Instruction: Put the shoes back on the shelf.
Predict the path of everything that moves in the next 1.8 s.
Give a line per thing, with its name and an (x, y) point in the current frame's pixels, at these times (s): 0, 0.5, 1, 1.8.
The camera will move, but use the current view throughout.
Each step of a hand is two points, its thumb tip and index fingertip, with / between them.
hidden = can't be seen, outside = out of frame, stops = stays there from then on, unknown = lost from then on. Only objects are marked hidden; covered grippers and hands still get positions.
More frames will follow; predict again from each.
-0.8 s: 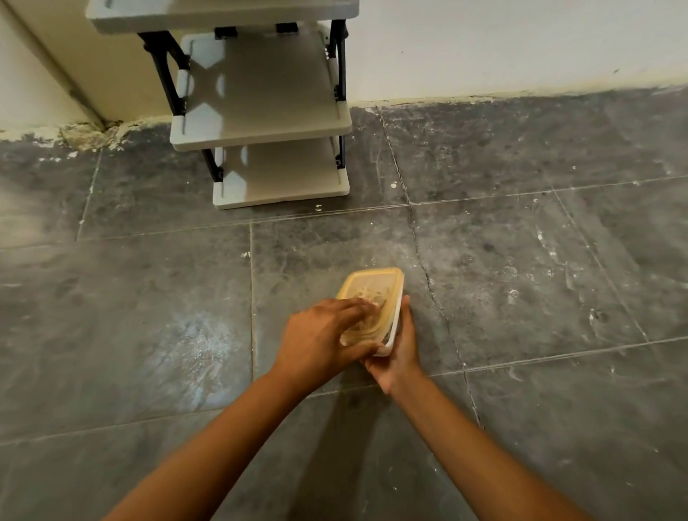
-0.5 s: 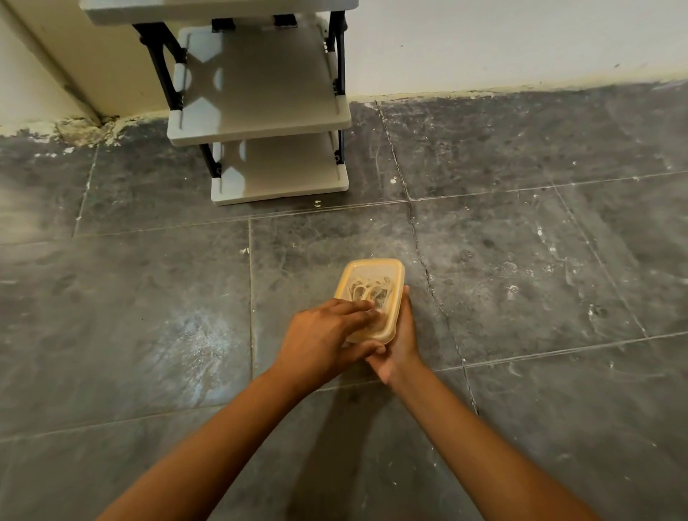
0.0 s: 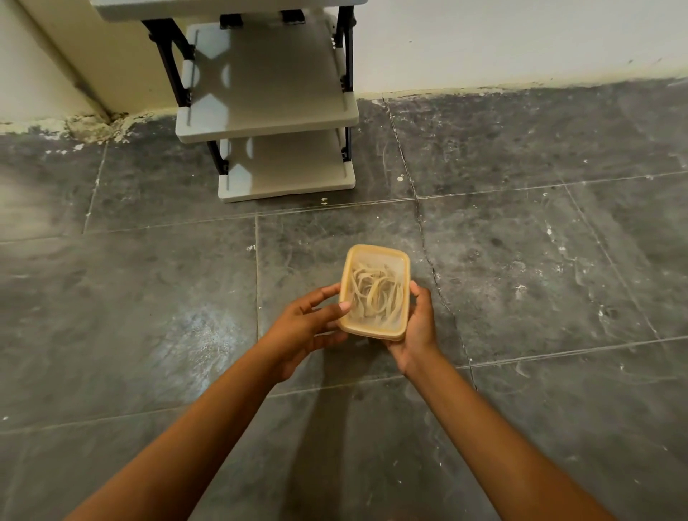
plastic container with yellow-rimmed lid holding laces: (375, 292) (368, 291) (349, 306) (239, 9)
left hand: (350, 304)/(352, 285) (347, 319)/(346, 294) (323, 251)/(339, 276) (187, 51)/(188, 55)
right hand: (410, 283)/(374, 278) (405, 270)/(374, 277) (382, 259)/(354, 286) (355, 35)/(333, 55)

